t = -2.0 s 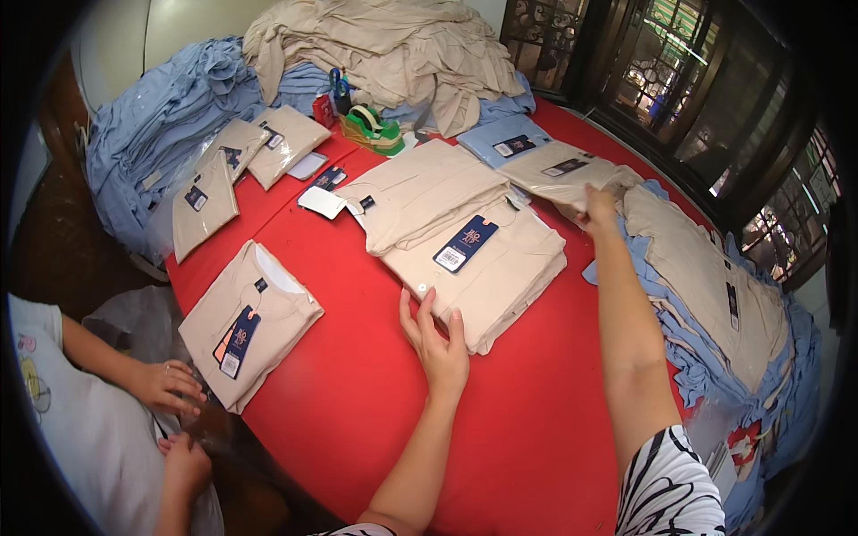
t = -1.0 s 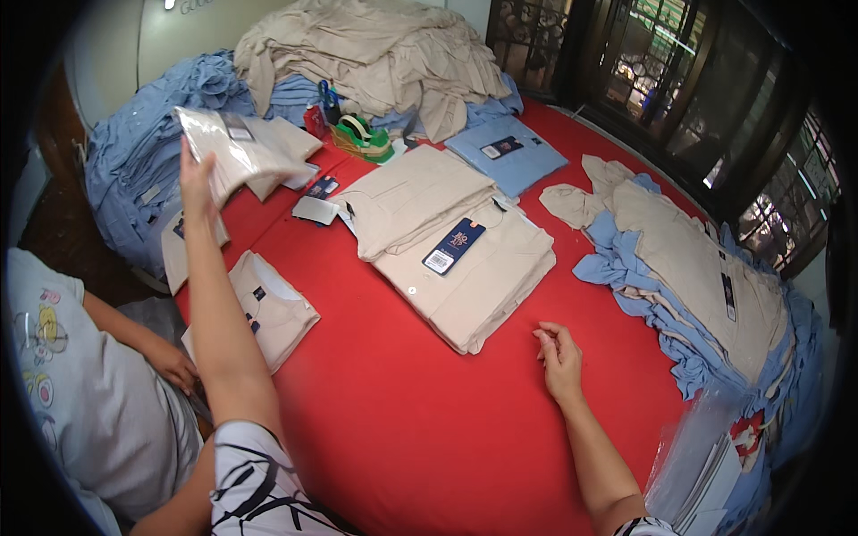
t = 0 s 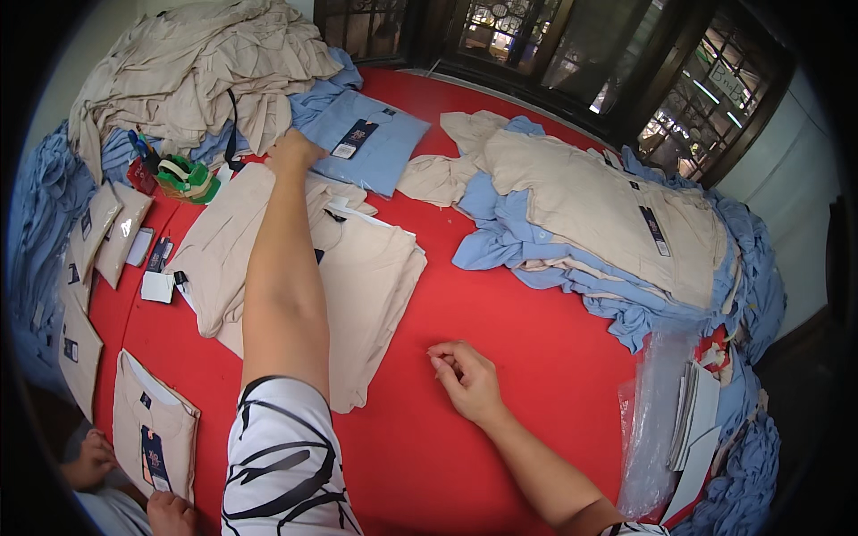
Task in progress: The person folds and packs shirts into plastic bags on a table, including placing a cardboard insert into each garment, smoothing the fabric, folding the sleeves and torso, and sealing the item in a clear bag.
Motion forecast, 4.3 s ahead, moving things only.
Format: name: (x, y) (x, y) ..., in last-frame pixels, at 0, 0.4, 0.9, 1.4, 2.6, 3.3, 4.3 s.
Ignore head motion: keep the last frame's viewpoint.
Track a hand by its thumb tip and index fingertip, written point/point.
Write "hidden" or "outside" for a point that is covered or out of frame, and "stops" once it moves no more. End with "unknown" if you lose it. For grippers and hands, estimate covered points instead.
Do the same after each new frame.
bagged blue shirt: (362, 141) (253, 156) (82, 236) (85, 224) stops
beige long-sleeved shirt: (617, 214) (617, 214) (617, 214) (617, 214) (617, 214) (614, 372) (450, 531)
left hand: (323, 150)/(292, 130) (192, 225)/(171, 216) (74, 315)/(66, 326) (201, 253)/(190, 246) (562, 510)/(567, 484) (466, 529)/(454, 483) (459, 505)/(454, 482)
right hand: (437, 359)/(435, 350) (450, 344)/(446, 339) (452, 340)/(447, 338) (448, 344)/(445, 340) (672, 320)/(673, 311) (564, 508)/(566, 499) (500, 469)/(492, 449)

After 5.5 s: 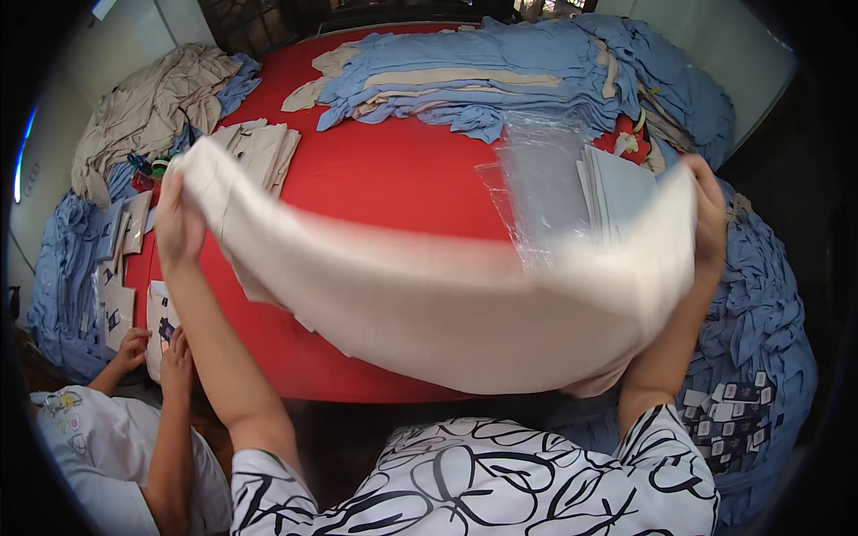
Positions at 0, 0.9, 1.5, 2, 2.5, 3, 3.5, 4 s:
beige long-sleeved shirt: (449, 315) (463, 257) (431, 271) (442, 263) (442, 263) (442, 263) (442, 263) (414, 263)
cardboard insert sheet: (658, 270) (658, 270) (658, 270) (658, 270) (663, 264) (339, 269) (335, 268) (341, 262)
left hand: (177, 172)/(192, 149) (320, 360)/(312, 347) (301, 345)/(285, 341) (339, 222)/(320, 201) (316, 226)/(304, 208) (284, 313)/(272, 300) (276, 317)/(268, 305) (354, 276)/(325, 251)
right hand: (685, 164)/(675, 163) (628, 314)/(629, 310) (551, 280)/(556, 259) (546, 158)/(558, 147) (649, 287)/(656, 270) (359, 220)/(347, 204) (338, 220)/(327, 210) (344, 179)/(342, 161)

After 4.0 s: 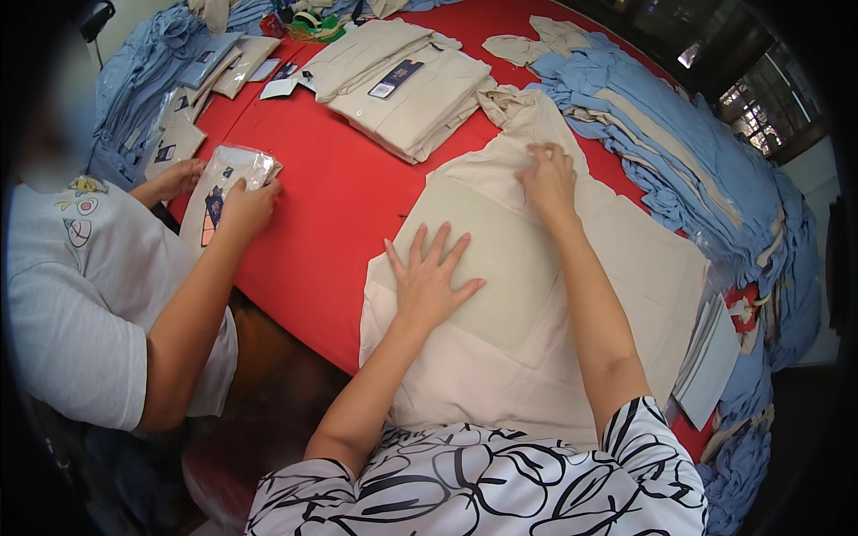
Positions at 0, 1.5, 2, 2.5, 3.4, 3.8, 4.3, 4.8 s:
beige long-sleeved shirt: (536, 301) (529, 348) (533, 350) (529, 351) (558, 313) (543, 312) (536, 312) (516, 294)
left hand: (480, 284)/(466, 238) (424, 256)/(437, 237) (419, 270)/(441, 254) (449, 288)/(452, 245) (441, 239)/(445, 224) (403, 238)/(405, 227) (395, 235)/(392, 227) (410, 232)/(399, 227)
right hand: (522, 172)/(531, 151) (665, 395)/(676, 378) (582, 334)/(598, 315) (616, 348)/(625, 336) (568, 418)/(587, 408) (678, 378)/(678, 375) (633, 349)/(650, 337) (523, 162)/(525, 152)

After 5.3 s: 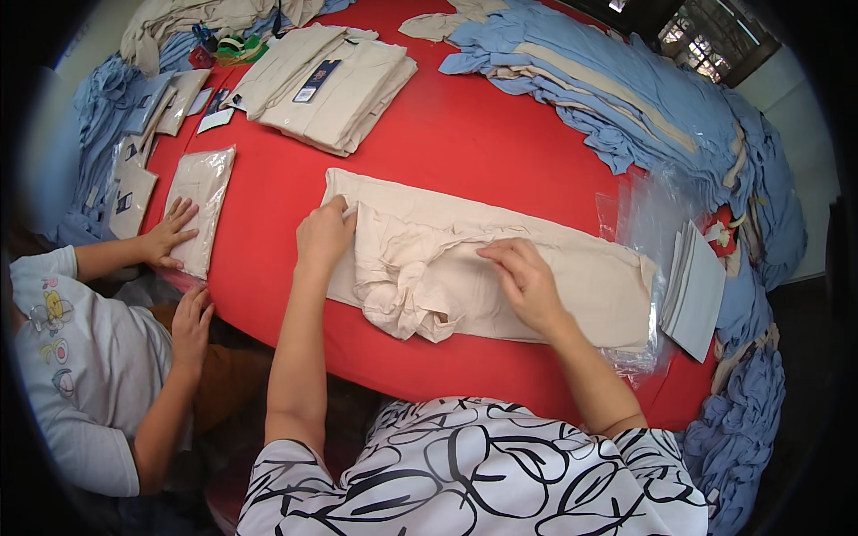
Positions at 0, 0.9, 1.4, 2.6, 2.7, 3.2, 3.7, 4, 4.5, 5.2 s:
beige long-sleeved shirt: (476, 268) (480, 263) (494, 269) (469, 268) (464, 264) (471, 270) (409, 260) (374, 242) (400, 248) (520, 283)
left hand: (350, 211)/(343, 217) (360, 195)/(357, 189) (367, 203)/(360, 187) (466, 284)/(466, 262) (472, 287)/(473, 263) (505, 228)/(503, 211) (418, 229)/(412, 206) (332, 231)/(321, 221) (345, 242)/(333, 238) (451, 298)/(440, 282)
right hand: (499, 271)/(482, 246) (462, 295)/(471, 287) (465, 286)/(469, 285) (567, 298)/(587, 282) (574, 297)/(592, 289) (562, 294)/(573, 296) (548, 294)/(541, 268) (486, 317)/(479, 297) (453, 275)/(472, 233) (547, 315)/(564, 299)

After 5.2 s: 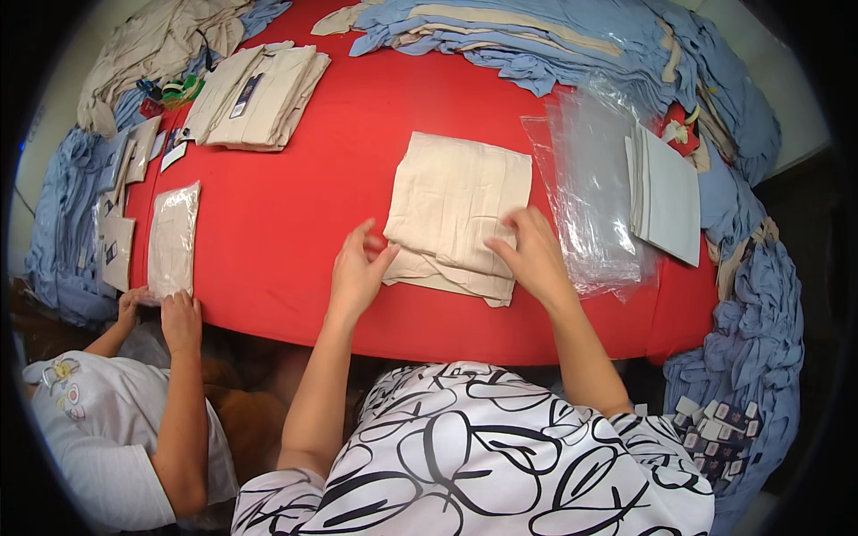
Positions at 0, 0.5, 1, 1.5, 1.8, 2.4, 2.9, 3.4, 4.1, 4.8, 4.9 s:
left hand: (393, 245)/(382, 234) (409, 170)/(399, 171) (410, 195)/(396, 190) (417, 235)/(413, 221) (423, 242)/(418, 227) (415, 245)/(412, 232) (408, 238)/(416, 237) (411, 262)/(398, 260) (419, 301)/(426, 264) (400, 300)/(399, 280) (399, 301)/(398, 279)
right hand: (492, 239)/(507, 220) (530, 200)/(529, 210) (496, 273)/(499, 267) (516, 260)/(517, 261) (502, 285)/(504, 278) (507, 282)/(509, 283) (504, 276)/(506, 278) (505, 279)/(507, 281) (532, 364)/(545, 375) (527, 308)/(541, 315) (513, 298)/(529, 305)

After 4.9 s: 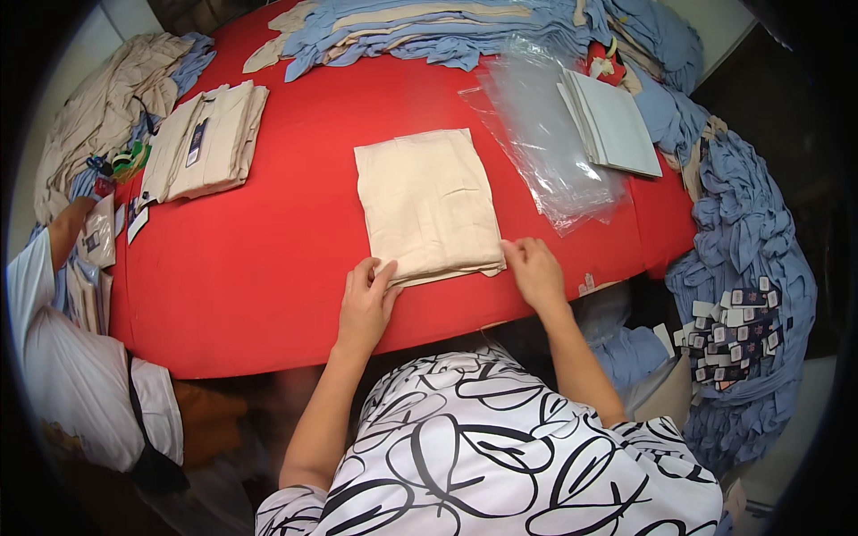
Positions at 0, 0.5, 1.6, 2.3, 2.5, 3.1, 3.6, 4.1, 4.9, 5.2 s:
clear plastic bag: hidden hidden (531, 152) (521, 156) (510, 142) (473, 139) (427, 192) (340, 351) (325, 383) (342, 415)
left hand: (398, 289)/(390, 268) (381, 290)/(382, 269) (388, 138)/(374, 142) (490, 126)/(477, 127) (480, 107)/(471, 110) (407, 170)/(408, 156) (329, 203)/(343, 187) (260, 327)/(278, 323) (400, 376)/(376, 351) (315, 389)/(317, 363)
right hand: (504, 252)/(521, 255) (499, 212)/(487, 203) (508, 175)/(518, 175) (542, 134)/(542, 121) (502, 134)/(497, 113) (493, 94)/(474, 108) (526, 116)/(510, 103) (442, 260)/(442, 254) (416, 343)/(383, 336) (374, 381)/(352, 338)

